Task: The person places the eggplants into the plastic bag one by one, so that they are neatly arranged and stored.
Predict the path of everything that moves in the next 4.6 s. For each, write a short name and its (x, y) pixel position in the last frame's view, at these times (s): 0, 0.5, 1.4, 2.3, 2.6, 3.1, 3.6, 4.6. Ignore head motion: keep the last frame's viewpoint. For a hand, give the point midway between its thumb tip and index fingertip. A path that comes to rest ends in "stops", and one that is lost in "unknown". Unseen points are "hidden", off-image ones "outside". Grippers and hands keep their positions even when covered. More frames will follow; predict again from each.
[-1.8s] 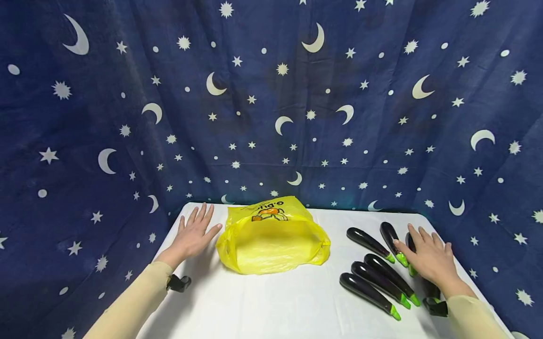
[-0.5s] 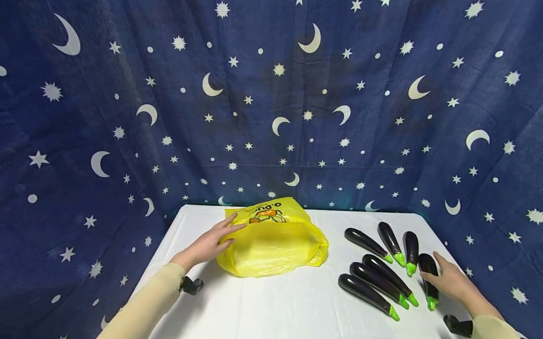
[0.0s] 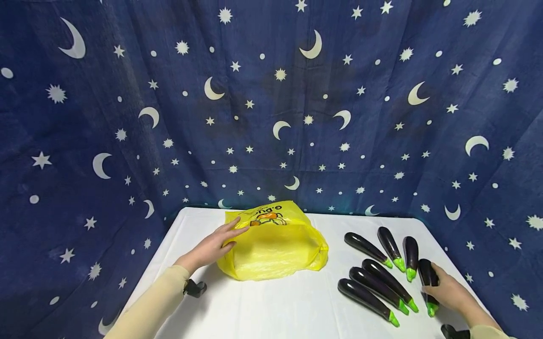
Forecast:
dark purple eggplant: (429, 285) (429, 285) (433, 274) (372, 242) (353, 241) (326, 246) (301, 256) (265, 245)
right hand: (432, 280) (433, 283) (442, 273) (378, 240) (358, 240) (332, 246) (307, 254) (269, 245)

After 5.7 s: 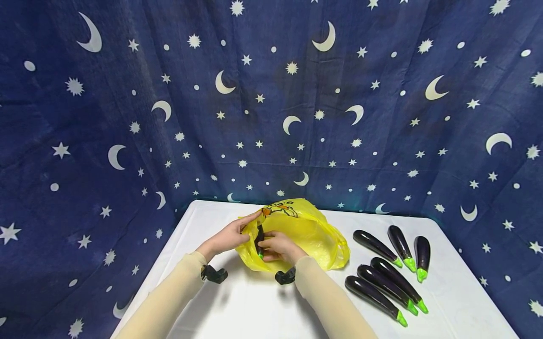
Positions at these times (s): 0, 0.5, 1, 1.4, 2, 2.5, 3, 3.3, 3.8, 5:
right hand: (261, 242) (257, 243) (258, 244) (263, 244) (265, 244) (271, 245) (298, 248) (328, 247) (378, 239) (432, 245)

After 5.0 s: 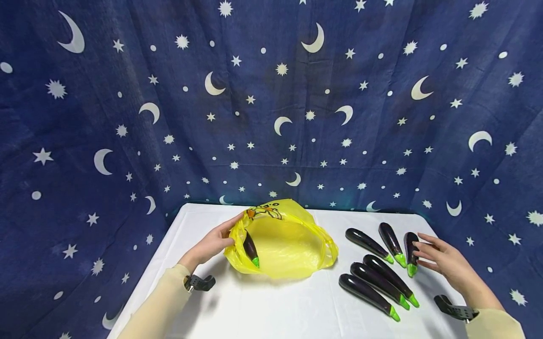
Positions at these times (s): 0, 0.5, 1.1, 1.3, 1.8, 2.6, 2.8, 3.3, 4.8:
dark purple eggplant: (411, 252) (411, 252) (411, 252) (411, 252) (413, 253) (413, 253) (413, 253) (413, 253) (381, 223)
right hand: (421, 241) (429, 240) (431, 247) (429, 248) (423, 249) (420, 252) (419, 251) (419, 251) (388, 220)

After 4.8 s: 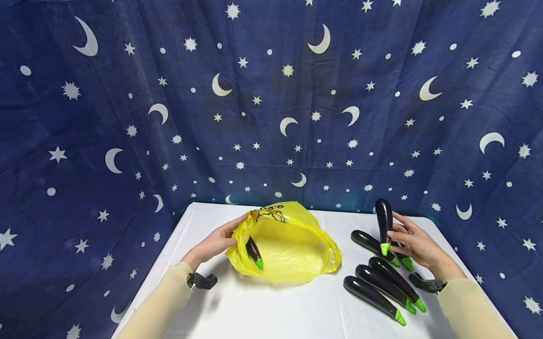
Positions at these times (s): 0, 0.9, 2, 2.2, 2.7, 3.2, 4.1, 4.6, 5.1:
dark purple eggplant: (384, 224) (335, 227) (276, 252) (272, 250) (265, 244) (262, 246) (258, 249) stops
right hand: (394, 223) (343, 225) (282, 249) (278, 247) (268, 242) (264, 242) (263, 246) (269, 242) (273, 244)

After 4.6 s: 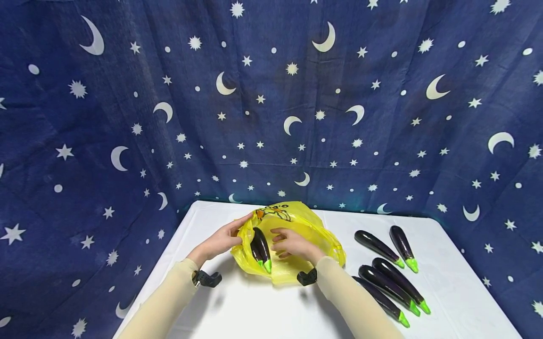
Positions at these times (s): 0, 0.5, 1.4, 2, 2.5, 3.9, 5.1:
right hand: (272, 241) (276, 243) (294, 245) (325, 234) (354, 228) (409, 240) (410, 246)

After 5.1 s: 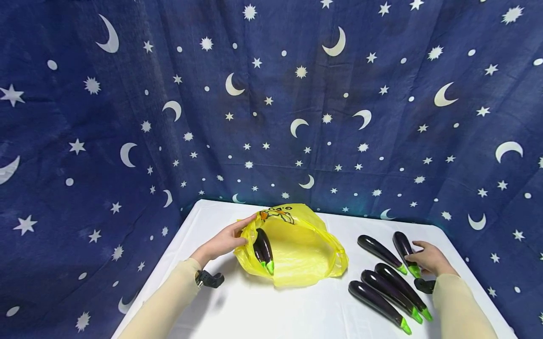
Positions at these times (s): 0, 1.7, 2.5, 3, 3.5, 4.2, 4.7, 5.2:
dark purple eggplant: (406, 251) hidden (405, 237) (388, 226) (375, 223) (357, 224) (344, 227) (332, 230)

